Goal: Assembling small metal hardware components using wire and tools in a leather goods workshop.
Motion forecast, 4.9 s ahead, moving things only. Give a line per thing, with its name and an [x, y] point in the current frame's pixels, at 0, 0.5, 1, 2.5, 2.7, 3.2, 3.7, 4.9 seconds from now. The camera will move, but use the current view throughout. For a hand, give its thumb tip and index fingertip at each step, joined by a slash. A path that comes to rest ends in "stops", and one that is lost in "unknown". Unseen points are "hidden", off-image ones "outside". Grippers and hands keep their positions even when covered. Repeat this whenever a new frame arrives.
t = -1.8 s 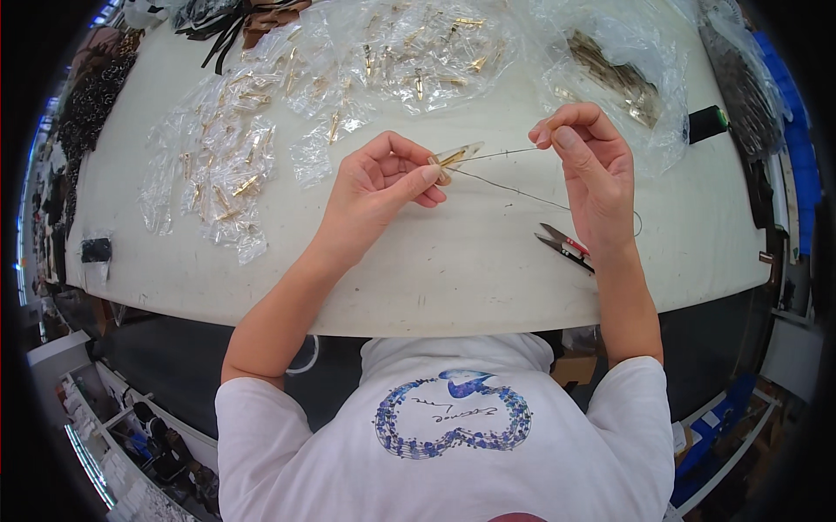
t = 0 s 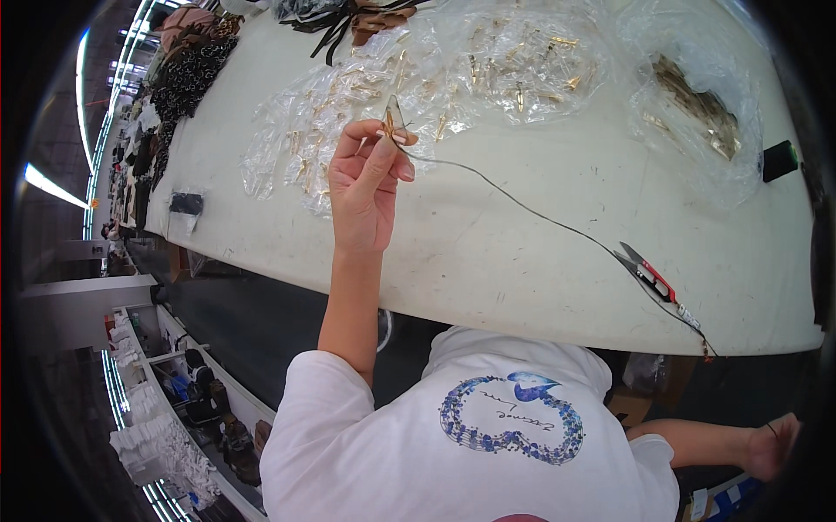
gold metal clip with translucent triangular piece: [393, 124] [529, 176] [542, 183] [564, 211] [572, 224] [535, 203] [530, 198] [499, 207]
long dark thread with needle: [549, 219] [550, 231] [543, 223] [544, 249] [565, 265] [575, 249] [577, 250] [668, 238]
left hand: [383, 144]/[380, 126] [509, 181]/[508, 164] [527, 191]/[523, 173] [539, 208]/[545, 192] [549, 223]/[548, 202] [525, 203]/[533, 198] [518, 196]/[526, 192] [487, 205]/[489, 197]

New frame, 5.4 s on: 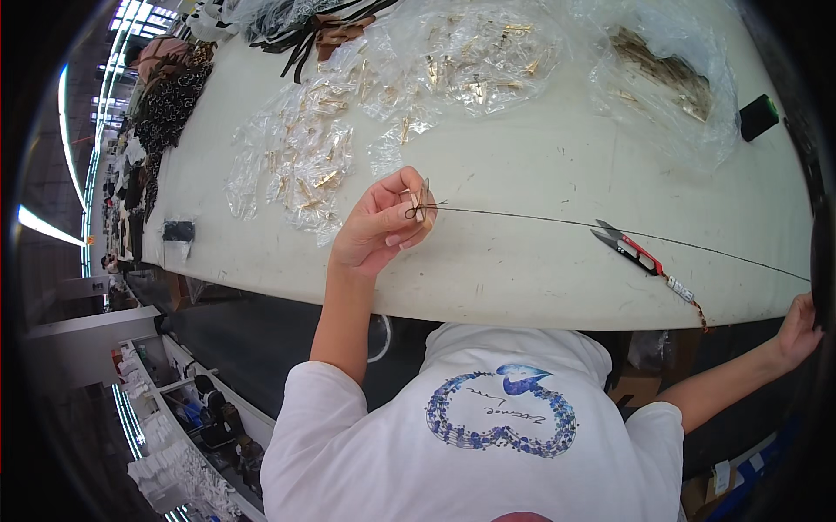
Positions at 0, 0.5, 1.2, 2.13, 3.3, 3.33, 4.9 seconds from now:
gold metal clip with translucent triangular piece: [422, 202] [404, 228] [436, 238] [441, 237] [437, 242] [437, 243] [446, 242]
long dark thread with needle: [620, 231] [594, 257] [465, 247] [474, 247] stops
left hand: [409, 207]/[411, 202] [394, 227]/[400, 217] [425, 237]/[443, 222] [427, 235]/[445, 220] [431, 237]/[439, 222] [431, 238]/[439, 223] [437, 243]/[443, 225]

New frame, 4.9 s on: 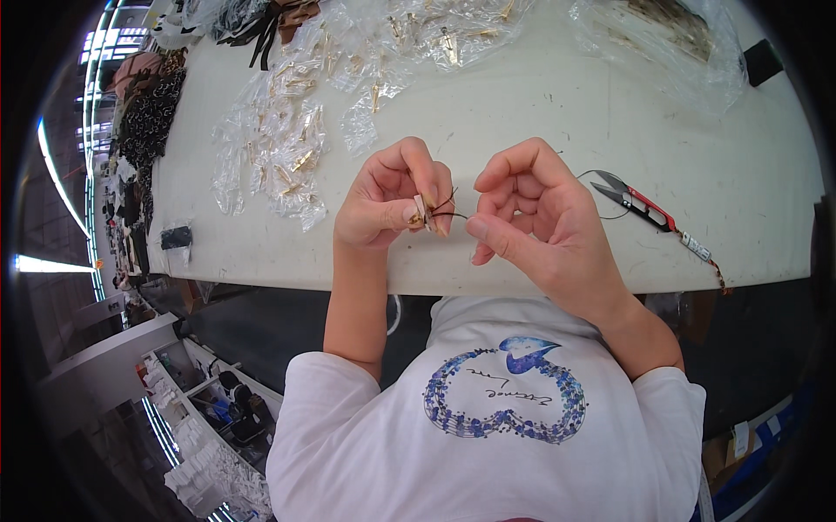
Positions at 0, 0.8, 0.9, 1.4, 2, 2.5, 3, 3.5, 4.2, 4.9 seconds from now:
gold metal clip with translucent triangular piece: [422, 213] [451, 210] [433, 201] [398, 158] [401, 150] [464, 117] [505, 145] [509, 149] [510, 148] [495, 127]
long dark thread with needle: [457, 215] [490, 210] [500, 228] [604, 164] [621, 162] [602, 117] [629, 98] [620, 98] [623, 105] [553, 114]
left hand: [410, 216]/[418, 194] [434, 216]/[439, 198] [419, 205]/[424, 194] [380, 169]/[391, 158] [380, 161]/[392, 154] [442, 127]/[439, 114] [482, 155]/[472, 138] [485, 155]/[476, 141] [494, 157]/[487, 147] [478, 135]/[474, 129]
right hand: [474, 228]/[484, 191] [527, 155]/[506, 153] [562, 137]/[542, 134] [800, 186]/[798, 168] unknown

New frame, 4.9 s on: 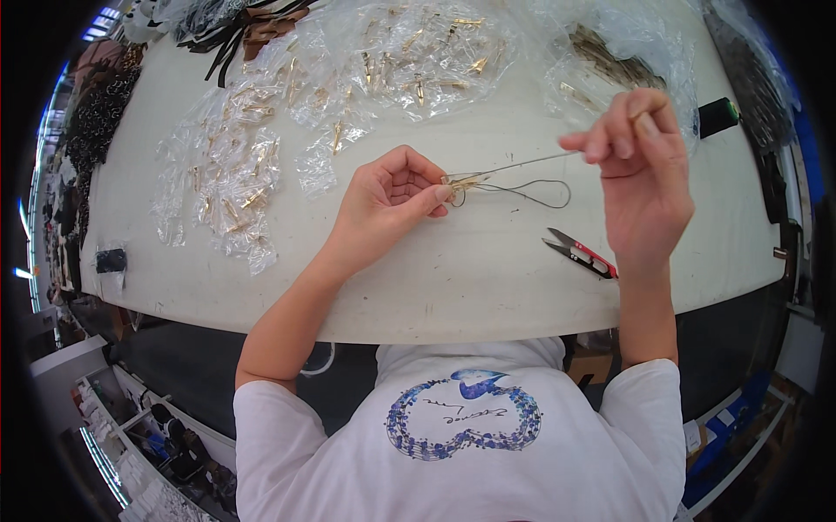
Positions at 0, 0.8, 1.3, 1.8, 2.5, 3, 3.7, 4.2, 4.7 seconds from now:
gold metal clip with translucent triangular piece: [462, 184] [348, 122] [341, 118] [475, 182] [438, 167] [449, 192] [459, 204] [463, 205] [467, 204]
long dark thread with needle: [529, 184] [584, 167] [584, 156] [588, 194] [466, 234] [467, 231] [454, 233] [459, 235] [461, 231]
left hand: [446, 191]/[441, 184] [332, 143]/[324, 132] [327, 139]/[321, 130] [446, 198]/[441, 171] [414, 189]/[417, 173] [425, 213]/[408, 190] [435, 219]/[430, 198] [435, 215]/[434, 199] [439, 216]/[436, 203]

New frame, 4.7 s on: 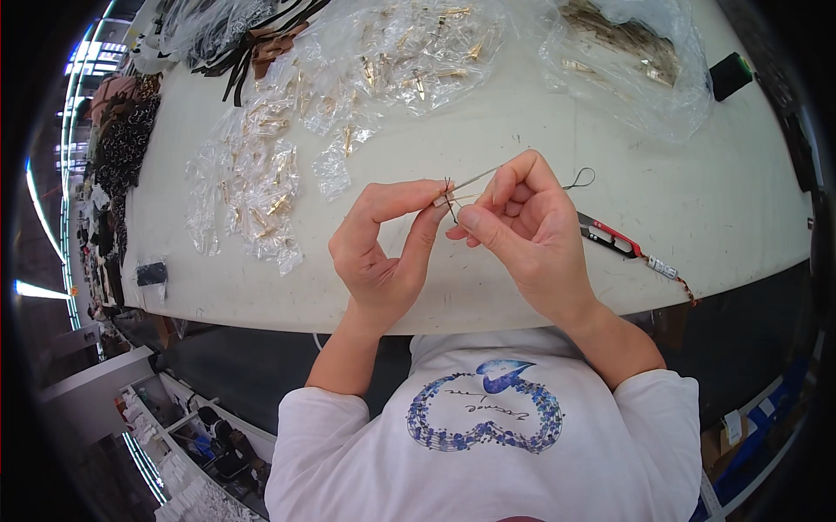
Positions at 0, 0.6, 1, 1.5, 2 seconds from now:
gold metal clip with translucent triangular piece: [460, 191] [472, 198] [474, 199] [442, 148] [448, 157]
long dark thread with needle: [456, 218] [461, 214] [586, 179] [472, 216] [488, 185]
left hand: [435, 206]/[427, 193] [439, 210]/[435, 198] [444, 214]/[433, 198] [415, 172]/[409, 160] [422, 174]/[412, 159]
right hand: [465, 213]/[494, 200] [476, 219]/[504, 194] [476, 221]/[502, 196] [462, 235]/[463, 220] [517, 206]/[513, 210]

